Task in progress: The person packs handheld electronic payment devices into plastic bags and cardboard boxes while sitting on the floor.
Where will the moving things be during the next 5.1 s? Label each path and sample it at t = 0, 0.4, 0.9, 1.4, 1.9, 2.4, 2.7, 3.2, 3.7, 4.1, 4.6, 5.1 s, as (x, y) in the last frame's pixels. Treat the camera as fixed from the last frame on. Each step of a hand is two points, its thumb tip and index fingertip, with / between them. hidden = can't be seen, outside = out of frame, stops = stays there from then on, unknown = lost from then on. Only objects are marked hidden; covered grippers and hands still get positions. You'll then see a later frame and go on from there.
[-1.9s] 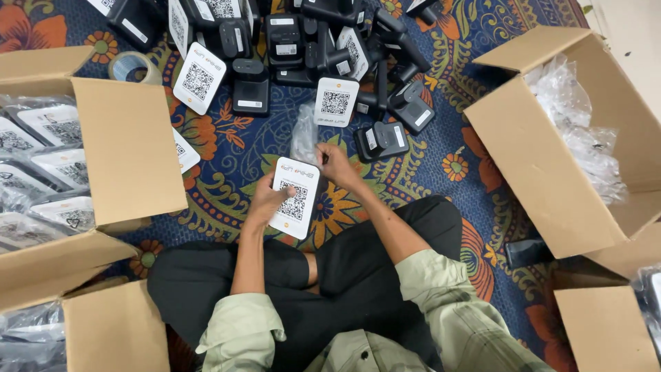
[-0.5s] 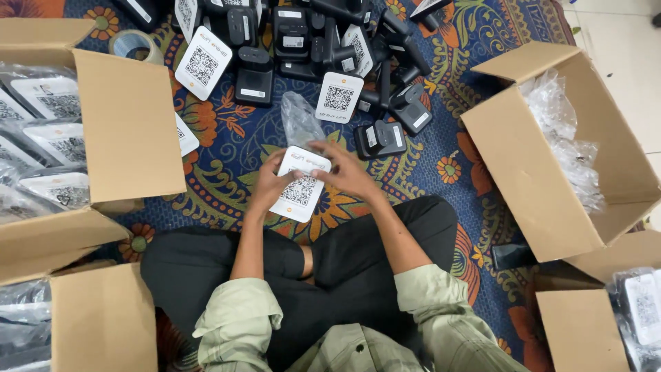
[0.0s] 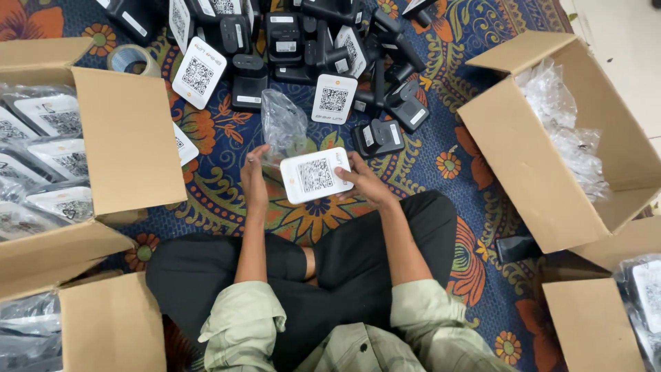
black payment device with white QR face: (316, 175) (302, 174) (313, 151) (287, 148) (265, 132) (261, 126) (253, 130) (256, 134) (255, 132) (256, 127) (263, 124) (266, 129)
clear plastic bag: (283, 124) (290, 126) (277, 131) (257, 135) (237, 121) (232, 115) (230, 115) (235, 115) (234, 118) (230, 113) (238, 114) (251, 114)
left hand: (252, 155)/(267, 146) (263, 155)/(277, 154) (299, 176)/(303, 184) (280, 169)/(280, 175) (279, 158)/(275, 158) (273, 149)/(273, 147) (241, 141)/(249, 138) (240, 140)/(251, 139) (269, 145)/(258, 138) (272, 148)/(259, 135) (277, 144)/(266, 130) (274, 151)/(272, 151)
right hand: (333, 171)/(334, 158) (323, 177)/(321, 178) (327, 165)/(317, 165) (301, 164)/(301, 165) (282, 149)/(279, 154) (280, 125)/(277, 125) (284, 127)/(283, 131) (280, 135)/(284, 132) (276, 157)/(279, 132) (277, 151)/(282, 135) (284, 147)/(281, 149) (288, 157)/(294, 149)

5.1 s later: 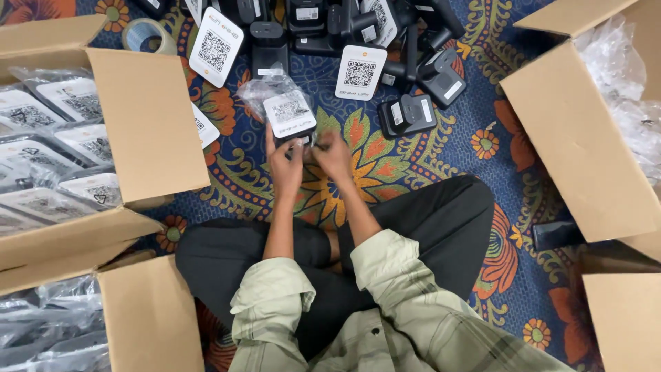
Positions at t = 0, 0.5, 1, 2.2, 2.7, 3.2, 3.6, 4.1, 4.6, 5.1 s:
black payment device with white QR face: (289, 117) (293, 117) (306, 126) (318, 134) (329, 163) (330, 162) (320, 168) (319, 158) (300, 116) (317, 121)
clear plastic bag: (274, 100) (289, 107) (307, 121) (315, 155) (329, 157) (330, 158) (321, 166) (316, 160) (303, 127) (320, 132)
left hand: (298, 142)/(295, 140) (280, 135)/(284, 136) (288, 129)/(279, 115) (289, 103)/(302, 118) (306, 124)/(309, 132) (270, 156)/(285, 141) (300, 112)/(313, 124) (268, 148)/(280, 150) (307, 153)/(285, 142) (324, 164)/(294, 128)
right hand: (312, 146)/(319, 137) (312, 136)/(312, 121) (336, 110)/(337, 96) (331, 134)/(332, 130) (330, 140)/(326, 134) (346, 136)/(339, 123) (345, 151)/(342, 149) (329, 169)/(330, 152) (331, 160)/(334, 135) (334, 147)/(344, 124)

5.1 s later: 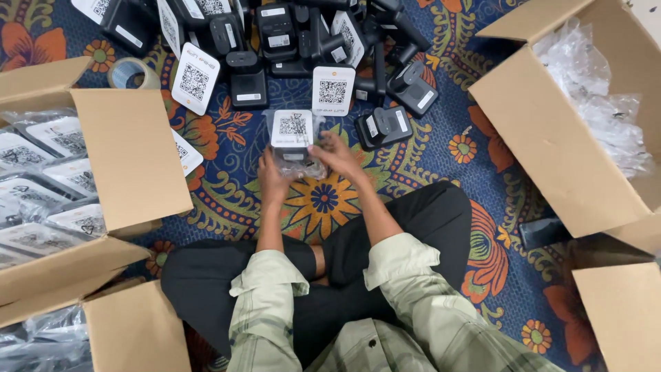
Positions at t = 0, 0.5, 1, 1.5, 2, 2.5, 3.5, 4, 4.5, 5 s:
black payment device with white QR face: (292, 134) (298, 133) (315, 119) (287, 150) (282, 164) (42, 169) outside outside outside outside
clear plastic bag: (295, 145) (296, 140) (314, 122) (285, 147) (277, 163) (32, 171) outside outside outside outside
left hand: (302, 175)/(270, 142) (299, 193)/(286, 157) (273, 151)/(303, 150) (265, 150)/(284, 147) (253, 141)/(257, 138) outside/(23, 146) outside outside outside outside
right hand: (310, 158)/(319, 135) (304, 165)/(306, 144) (313, 150)/(316, 139) (315, 154)/(316, 129) (301, 149)/(290, 145) (57, 160)/outside outside (45, 122)/(0, 104) (44, 123)/(14, 99) (16, 97)/outside

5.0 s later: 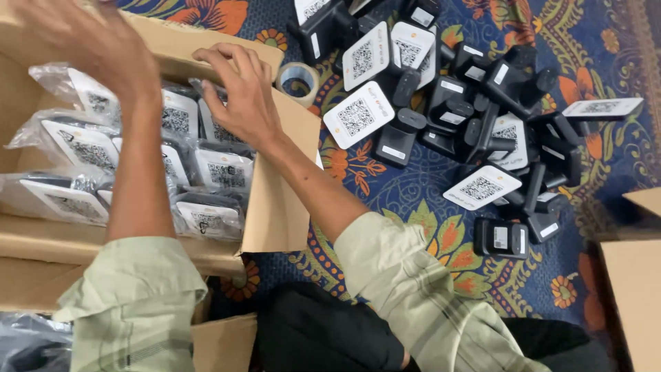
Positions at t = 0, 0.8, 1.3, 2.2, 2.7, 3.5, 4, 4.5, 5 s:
black payment device with white QR face: (358, 115) (355, 116) (481, 197) outside (660, 277) (496, 257) (406, 290) (376, 283) (417, 265)
clear plastic bag: hidden hidden hidden (642, 236) (640, 225) (521, 200) (443, 227) (408, 210) (403, 176)
black payment device with white QR face: (366, 56) (355, 61) (367, 148) stops
left hand: (101, 9)/outside (341, 102)/(328, 107) (471, 185)/(452, 159) outside outside/(638, 246) (467, 192)/(467, 199) (382, 225)/(397, 228) (350, 230)/(365, 225) (410, 239)/(391, 208)
right hand: (208, 89)/(200, 57) (348, 119)/(358, 104) (455, 199)/(450, 181) (638, 251)/(633, 246) (647, 235)/(651, 236) (597, 237)/(592, 230) (503, 224)/(496, 217) (491, 235)/(496, 227) (412, 262)/(413, 244)

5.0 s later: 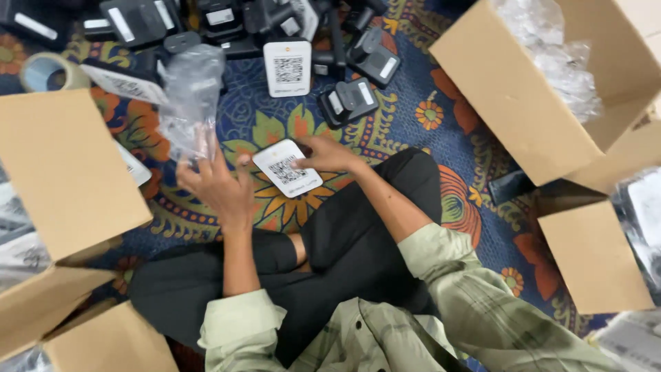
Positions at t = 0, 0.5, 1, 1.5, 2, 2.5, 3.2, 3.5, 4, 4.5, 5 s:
black payment device with white QR face: (288, 168) (308, 112) (285, 150) (280, 177) (309, 205) (309, 215) (318, 193) (298, 183) (291, 164) (277, 174) (253, 186)
clear plastic bag: (192, 98) (199, 153) (202, 154) (195, 149) (233, 155) (243, 166) (241, 157) (239, 153) (242, 167) (240, 150) (231, 165)
left hand: (246, 154)/(212, 135) (257, 196)/(248, 193) (260, 194)/(236, 183) (247, 197)/(234, 173) (248, 210)/(234, 200) (259, 209)/(250, 207) (273, 201)/(260, 185) (251, 193)/(254, 186) (279, 199)/(280, 199) (283, 193)/(252, 178) (206, 196)/(222, 186)
right hand: (293, 166)/(292, 149) (316, 113)/(303, 114) (295, 142)/(285, 140) (283, 164)/(286, 169) (298, 198)/(286, 160) (296, 211)/(278, 182) (309, 184)/(311, 176) (297, 169)/(298, 174) (298, 148)/(297, 154) (291, 158)/(286, 158) (274, 180)/(280, 170)

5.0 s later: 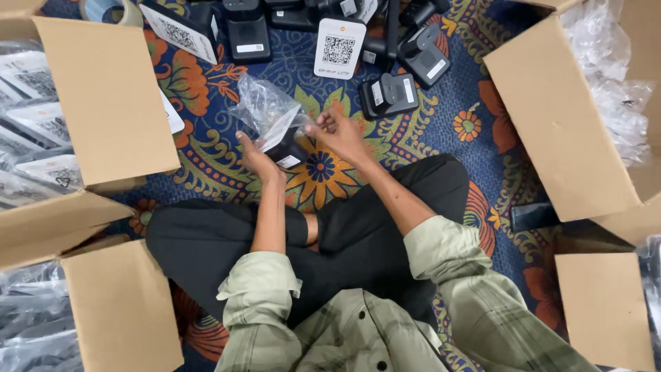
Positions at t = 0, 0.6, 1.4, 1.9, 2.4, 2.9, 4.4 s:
black payment device with white QR face: (282, 139) (278, 148) (260, 135) (275, 140) (284, 127) (298, 117) (296, 110)
clear plastic bag: (268, 112) (272, 115) (266, 118) (271, 119) (264, 103) (277, 96) (296, 106)
left hand: (236, 136)/(253, 133) (226, 148)/(249, 136) (229, 124)/(233, 134) (239, 135)/(251, 144) (228, 146)/(247, 146) (257, 128)/(279, 129) (275, 126)/(263, 120)
right hand: (307, 133)/(314, 127) (303, 151)/(309, 142) (282, 165)/(293, 157) (283, 158)/(296, 140) (292, 134)/(296, 113) (306, 115)/(311, 103) (313, 94)/(315, 89)

